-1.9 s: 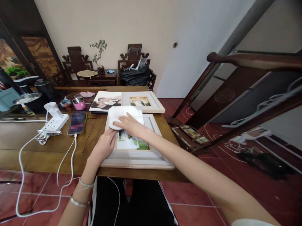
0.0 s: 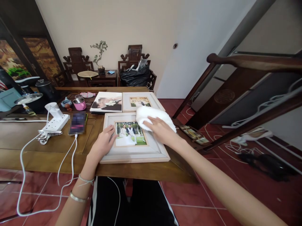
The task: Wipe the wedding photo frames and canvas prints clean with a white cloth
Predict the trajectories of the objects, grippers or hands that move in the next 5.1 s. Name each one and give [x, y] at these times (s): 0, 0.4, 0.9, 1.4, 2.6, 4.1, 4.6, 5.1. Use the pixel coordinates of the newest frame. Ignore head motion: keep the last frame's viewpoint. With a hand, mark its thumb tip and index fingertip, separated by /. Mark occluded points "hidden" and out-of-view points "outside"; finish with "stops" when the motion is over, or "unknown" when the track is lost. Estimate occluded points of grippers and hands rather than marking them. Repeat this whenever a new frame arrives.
white cloth: [153, 119] [167, 145] [151, 116] [162, 147] [147, 116] [137, 127] [133, 139] [158, 147]
left hand: [117, 135]/[118, 131] [115, 133]/[118, 128] [116, 135]/[119, 130] [118, 135]/[120, 130] [117, 135]/[120, 129] [115, 132]/[119, 124] [116, 132]/[118, 124] [112, 136]/[118, 129]
right hand: [158, 130]/[143, 124] [180, 165]/[152, 156] [154, 126]/[141, 120] [175, 167]/[148, 160] [148, 128]/[133, 122] [140, 138]/[122, 133] [129, 159]/[115, 152] [160, 166]/[138, 161]

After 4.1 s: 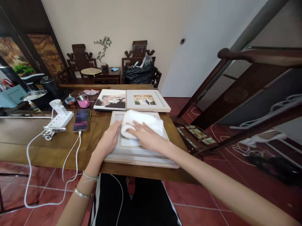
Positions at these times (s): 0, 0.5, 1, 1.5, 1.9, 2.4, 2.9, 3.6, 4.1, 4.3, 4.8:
white cloth: [142, 125] [137, 137] [163, 145] [178, 149] [169, 126] [135, 112] [172, 121] [166, 117] [184, 151] [172, 130] [188, 150]
left hand: [119, 130]/[123, 122] [119, 130]/[121, 121] [115, 134]/[122, 126] stops
right hand: [145, 136]/[126, 131] [133, 157]/[118, 150] [165, 166]/[142, 159] [170, 166]/[156, 162] [178, 134]/[159, 126] [131, 120]/[123, 121] [174, 128]/[159, 130] [167, 125]/[152, 125] [186, 166]/[163, 161] [173, 140]/[157, 137] [195, 170]/[170, 166]

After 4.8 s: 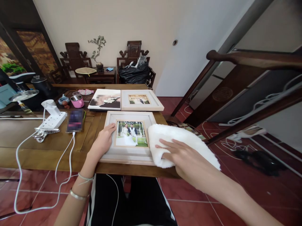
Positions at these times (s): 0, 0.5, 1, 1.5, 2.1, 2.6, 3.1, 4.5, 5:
white cloth: [179, 148] [143, 146] [159, 149] [152, 146] [154, 122] [154, 138] [152, 131] [143, 119] [141, 151]
right hand: [185, 166]/[163, 163] [135, 166]/[122, 158] [159, 170]/[140, 162] [155, 163]/[135, 160] [156, 133]/[142, 131] [159, 155]/[139, 147] [156, 146]/[138, 142] [142, 132]/[128, 126] [148, 169]/[123, 168]

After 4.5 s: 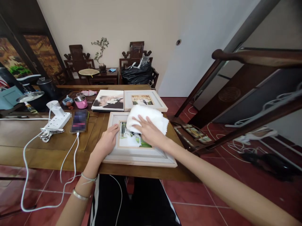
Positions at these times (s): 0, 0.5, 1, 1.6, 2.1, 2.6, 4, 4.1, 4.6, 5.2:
white cloth: [147, 121] [146, 152] [137, 117] [139, 125] [134, 131] [134, 148] [125, 113] [126, 113] [158, 114] [163, 118]
left hand: [115, 134]/[122, 128] [115, 134]/[120, 127] [115, 134]/[121, 127] [116, 131]/[120, 122] [119, 132]/[119, 118] [114, 131]/[119, 124] [113, 137]/[124, 130] [113, 138]/[124, 133] [111, 139]/[124, 133] [111, 135]/[122, 128]
right hand: [146, 133]/[131, 127] [152, 171]/[127, 170] [138, 128]/[122, 124] [143, 137]/[125, 133] [126, 148]/[113, 141] [130, 172]/[115, 161] [123, 121]/[113, 121] [122, 122]/[113, 122] [156, 122]/[145, 123] [164, 128]/[149, 125]

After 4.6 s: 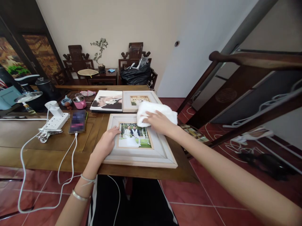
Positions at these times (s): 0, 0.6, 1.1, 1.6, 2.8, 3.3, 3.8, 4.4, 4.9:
white cloth: [156, 115] [161, 118] [171, 141] [163, 117] [165, 144] [150, 117] [159, 150] [150, 126] [147, 129]
left hand: [110, 139]/[122, 133] [109, 136]/[120, 129] [110, 136]/[119, 128] [110, 135]/[118, 129] [117, 133]/[119, 128] stops
right hand: [154, 122]/[143, 124] [162, 128]/[147, 126] [185, 156]/[159, 155] [161, 126]/[148, 124] [165, 159]/[147, 156] [151, 125]/[137, 122] [170, 168]/[141, 164] [153, 138]/[137, 137] [149, 142]/[130, 137]

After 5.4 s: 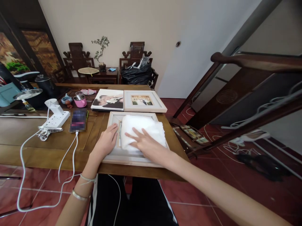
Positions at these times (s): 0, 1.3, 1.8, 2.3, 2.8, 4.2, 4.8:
white cloth: [143, 133] [137, 142] [167, 147] [164, 148] [156, 147] [177, 146] [174, 138]
left hand: [117, 133]/[120, 127] [115, 132]/[120, 126] [116, 132]/[120, 127] [116, 132]/[120, 127] [109, 135]/[119, 126] stops
right hand: [148, 146]/[128, 145] [138, 157]/[122, 156] [164, 165]/[145, 160] [164, 165]/[144, 161] [153, 166]/[137, 162] [188, 169]/[163, 164] [179, 158]/[157, 152]

